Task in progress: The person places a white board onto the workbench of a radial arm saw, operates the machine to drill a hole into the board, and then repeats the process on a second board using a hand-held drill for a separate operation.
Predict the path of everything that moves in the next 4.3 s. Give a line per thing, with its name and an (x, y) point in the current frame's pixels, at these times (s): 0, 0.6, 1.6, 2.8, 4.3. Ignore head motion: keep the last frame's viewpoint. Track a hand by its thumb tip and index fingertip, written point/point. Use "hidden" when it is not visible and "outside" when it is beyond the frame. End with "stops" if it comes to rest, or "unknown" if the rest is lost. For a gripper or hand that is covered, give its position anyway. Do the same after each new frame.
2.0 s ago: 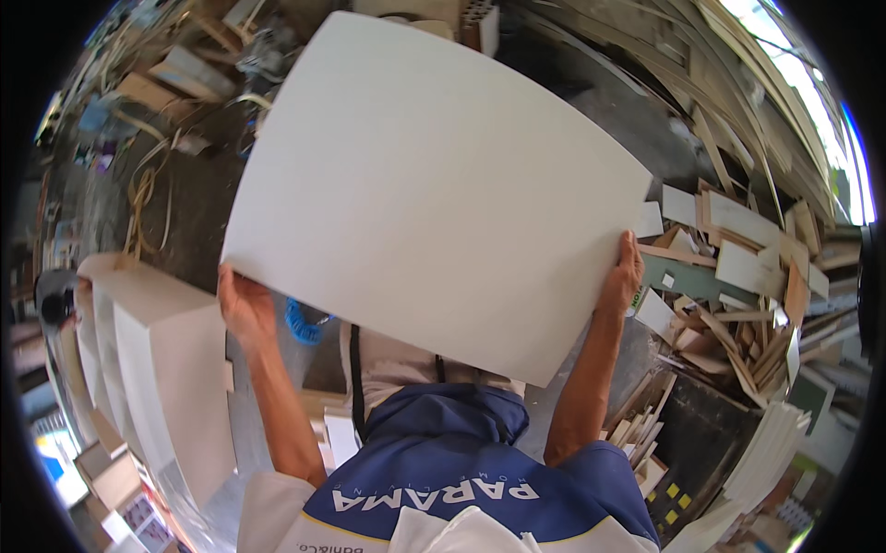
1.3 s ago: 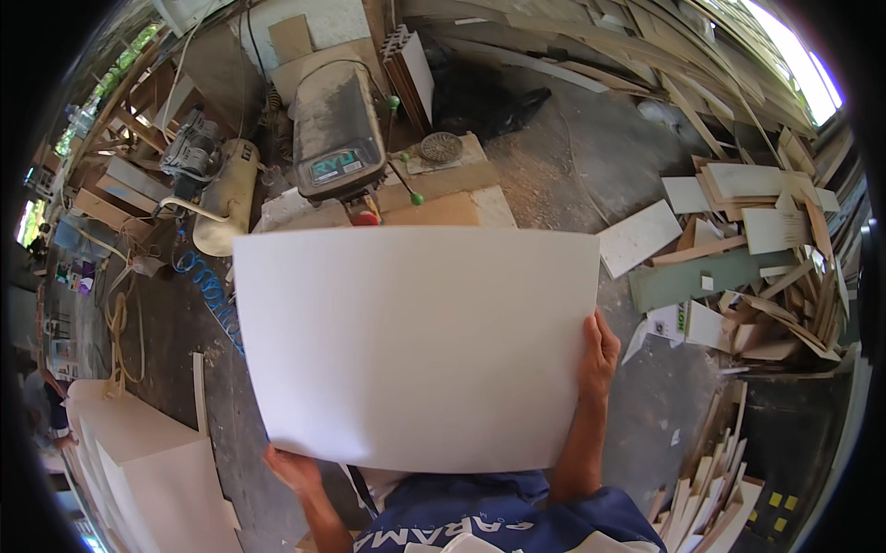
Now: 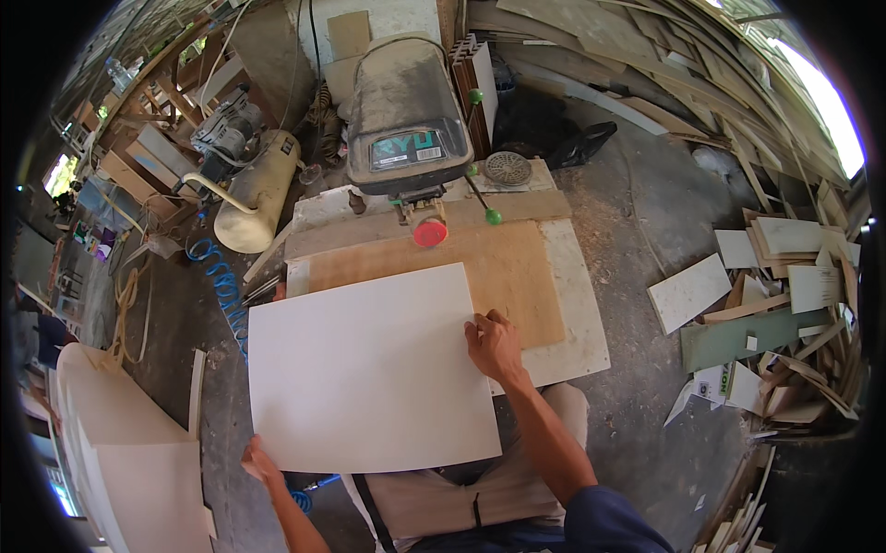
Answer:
white board: (370, 373) (372, 376) (367, 354) (382, 330) (385, 327)
drill press feed handle with green knobs: (473, 166) (476, 183) (484, 159) (469, 167) (455, 169)
left hand: (254, 436)/(263, 440) (292, 464)/(294, 450) (389, 454)/(410, 409) (395, 422)/(420, 378) (398, 339)/(369, 308)
right hand: (469, 327)/(475, 325) (492, 222)/(494, 201) (470, 159)/(457, 179) (482, 194)/(466, 190) (475, 146)/(448, 176)

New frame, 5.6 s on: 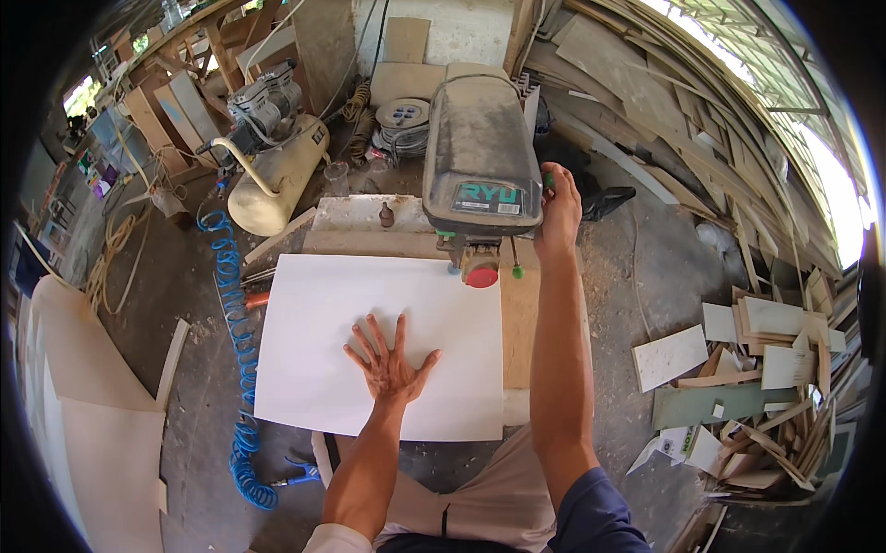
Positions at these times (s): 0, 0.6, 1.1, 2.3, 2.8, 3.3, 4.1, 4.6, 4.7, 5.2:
drill press feed handle with green knobs: (543, 200) (543, 203) (544, 204) (546, 206) (548, 206) (548, 206) (550, 211) stops
right hand: (557, 169)/(544, 165) (557, 172)/(544, 171) (558, 173)/(546, 172) (560, 176)/(546, 176) (561, 178)/(547, 177) (559, 181)/(548, 176) (563, 184)/(551, 180) (565, 186)/(554, 181) stops

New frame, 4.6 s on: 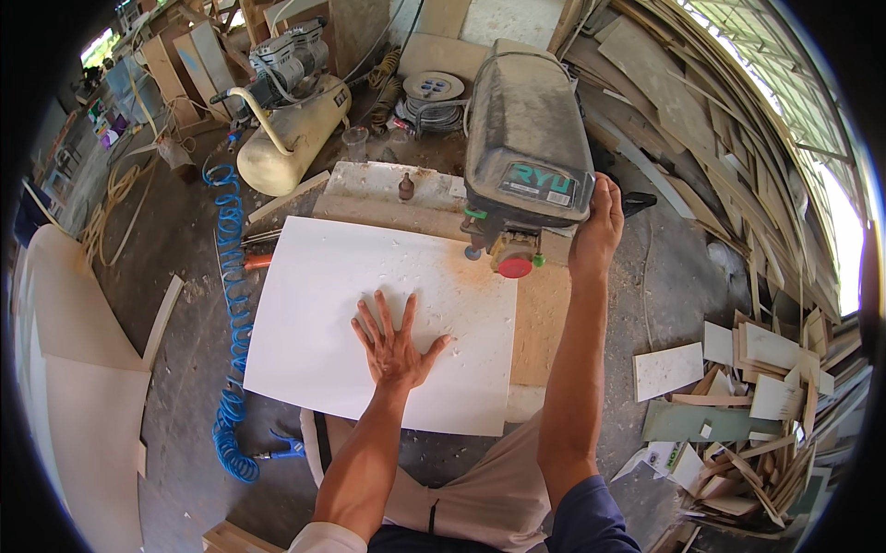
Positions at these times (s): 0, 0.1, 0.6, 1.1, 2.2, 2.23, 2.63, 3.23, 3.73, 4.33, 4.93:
right hand: (605, 183)/(593, 176) (607, 184)/(595, 177) (606, 188)/(593, 181) (606, 193)/(593, 184) (605, 199)/(592, 191) (604, 200)/(591, 191) (603, 203)/(590, 194) (601, 205)/(588, 197) (600, 209)/(587, 200) stops

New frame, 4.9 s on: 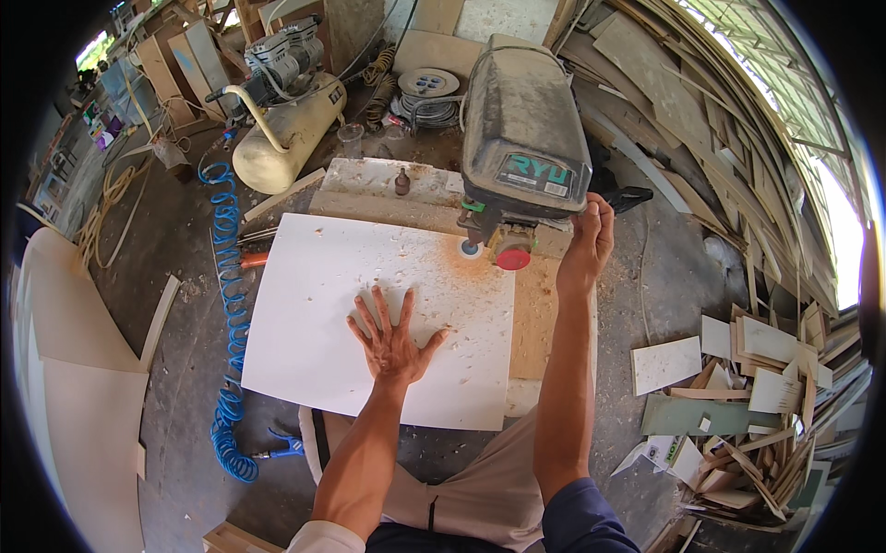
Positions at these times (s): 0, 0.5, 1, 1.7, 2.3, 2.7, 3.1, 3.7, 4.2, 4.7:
drill press feed handle with green knobs: (583, 213) (580, 217) (581, 219) (579, 222) (575, 222) (574, 224) (573, 225) stops
right hand: (595, 205)/(582, 197) (595, 210)/(585, 199) (594, 212)/(586, 199) (594, 216)/(584, 204) (591, 221)/(581, 210) (590, 223)/(580, 213) (588, 227)/(578, 214) (586, 231)/(577, 216) (585, 234)/(575, 220) (583, 236)/(574, 223)

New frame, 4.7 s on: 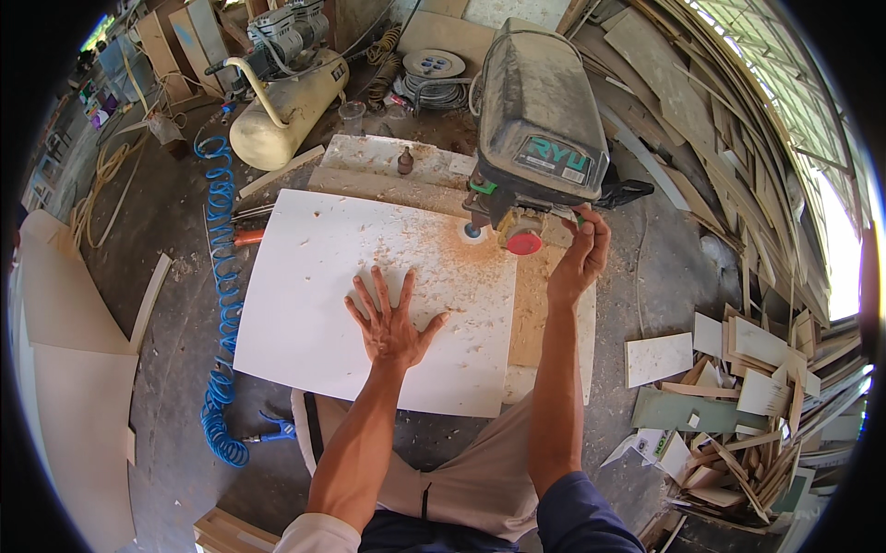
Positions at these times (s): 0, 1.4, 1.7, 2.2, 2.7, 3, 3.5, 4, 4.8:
drill press feed handle with green knobs: (576, 217) (568, 220) (568, 220) (560, 233) (592, 212) (572, 215) stops
right hand: (591, 226)/(582, 212) (582, 235)/(577, 220) (589, 228)/(582, 214) (615, 132)/(597, 133) (606, 194)/(597, 188) (587, 219)/(581, 213) (583, 226)/(580, 217) stops

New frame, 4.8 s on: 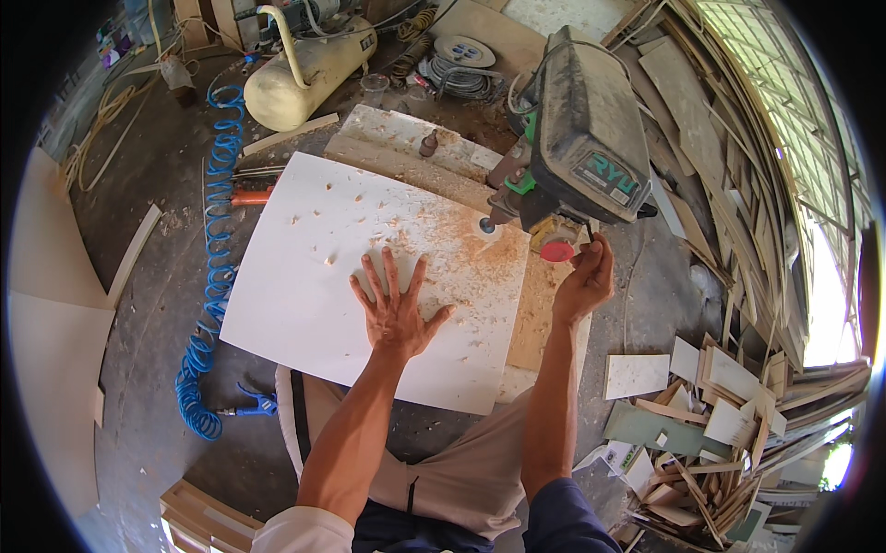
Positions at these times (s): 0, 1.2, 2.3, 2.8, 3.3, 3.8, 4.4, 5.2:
drill press feed handle with green knobs: (588, 232) (587, 231) (586, 235) (591, 229) (616, 226) (588, 230) (587, 235) (578, 206)
right hand: (598, 246)/(595, 236) (596, 245)/(593, 234) (591, 247)/(590, 235) (604, 237)/(599, 227) (627, 216)/(615, 209) (598, 243)/(592, 233) (626, 142)/(612, 143) (541, 212)/(532, 208)

